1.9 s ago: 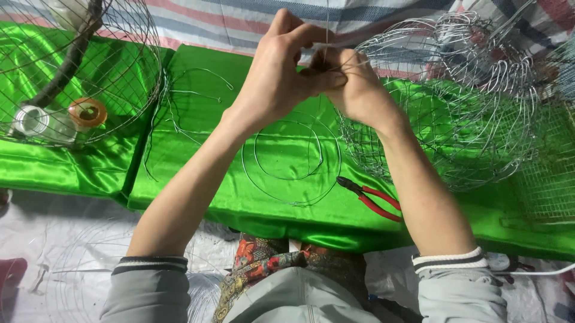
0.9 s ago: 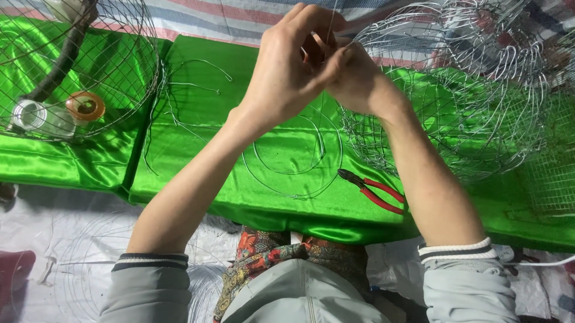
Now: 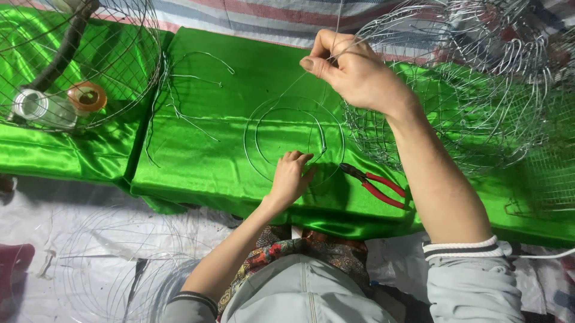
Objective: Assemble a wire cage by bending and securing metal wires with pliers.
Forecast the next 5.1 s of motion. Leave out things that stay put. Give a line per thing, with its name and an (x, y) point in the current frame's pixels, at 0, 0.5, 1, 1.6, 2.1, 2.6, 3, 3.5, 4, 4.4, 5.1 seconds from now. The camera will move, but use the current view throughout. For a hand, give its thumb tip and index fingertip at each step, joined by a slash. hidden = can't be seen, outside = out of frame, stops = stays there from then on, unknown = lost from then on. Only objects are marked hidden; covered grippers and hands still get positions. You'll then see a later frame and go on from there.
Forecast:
small wire ring: (289, 142) (290, 142) (291, 144) (291, 145) (291, 146) (295, 145) (298, 144) (301, 146) (297, 145) (294, 146) (290, 147)
left hand: (313, 168)/(310, 154) (308, 171)/(309, 163) (290, 175)/(307, 169) (297, 174)/(309, 167) (301, 170)/(307, 167) (298, 166)/(306, 162) (262, 127)/(262, 121) (273, 127)/(271, 121) (255, 136)/(258, 132) (254, 138)/(257, 134) (252, 138)/(253, 132)
right hand: (303, 61)/(316, 70) (306, 63)/(318, 72) (304, 53)/(313, 68) (292, 36)/(298, 63) (292, 33)/(299, 64) (295, 35)/(300, 64) (296, 35)/(302, 64) (298, 39)/(303, 67) (301, 39)/(305, 66) (300, 42)/(308, 67) (297, 56)/(307, 73)

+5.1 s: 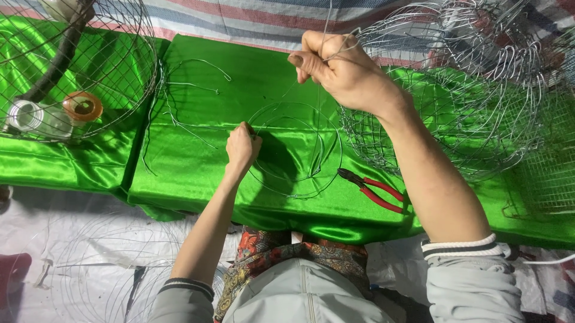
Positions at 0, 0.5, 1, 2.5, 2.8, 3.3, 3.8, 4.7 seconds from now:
left hand: (249, 141)/(251, 135) (249, 142)/(253, 138) (253, 141)/(252, 137) (315, 87)/(301, 80) (311, 83)/(303, 86) (317, 76)/(309, 82) (320, 72)/(318, 73) (312, 84)/(313, 56)
right hand: (292, 59)/(302, 75) (294, 48)/(304, 66) (299, 54)/(304, 67) (288, 68)/(303, 76) (298, 84)/(305, 78) (310, 78)/(305, 68) (310, 69)/(309, 57) (310, 66)/(308, 58)

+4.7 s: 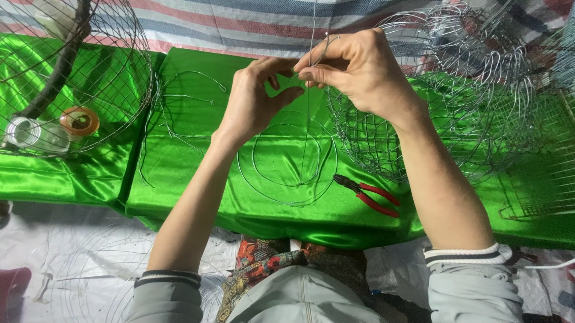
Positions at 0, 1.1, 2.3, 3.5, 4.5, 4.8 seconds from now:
bunch of long bent wires: (306, 79) (301, 84) (309, 81) (314, 76) (318, 66) (312, 66)
left hand: (301, 93)/(302, 65) (287, 124)/(289, 117) (287, 127)/(295, 120) (288, 125)/(295, 118) (279, 156)/(286, 144) (230, 156)/(234, 142)
right hand: (297, 76)/(295, 69) (295, 84)/(294, 79) (305, 81)/(300, 75) (312, 69)/(305, 65) (313, 49)/(309, 47) (308, 51)/(308, 53)

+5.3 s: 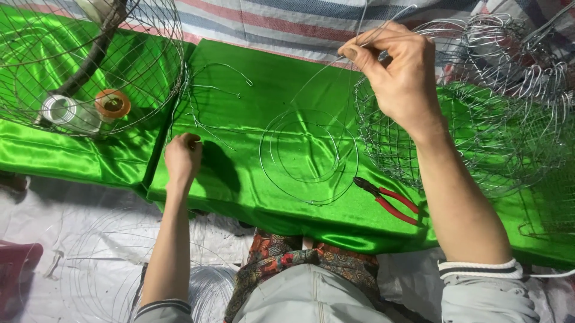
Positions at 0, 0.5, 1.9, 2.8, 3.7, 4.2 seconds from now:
bunch of long bent wires: (346, 63) (351, 62) (353, 59) (352, 58) (350, 61) (357, 58)
small wire ring: (305, 153) (305, 153) (305, 153) (305, 153) (304, 151) (322, 149)
left hand: (196, 142)/(199, 138) (182, 117)/(186, 106) (290, 115)/(288, 96) (267, 128)/(273, 121) (270, 129)/(274, 118) (283, 135)/(281, 129)
right hand: (344, 48)/(345, 47) (347, 48)/(351, 47) (347, 41)/(349, 39) (362, 34)/(362, 39) (359, 35)/(357, 39) (359, 30)/(355, 40)

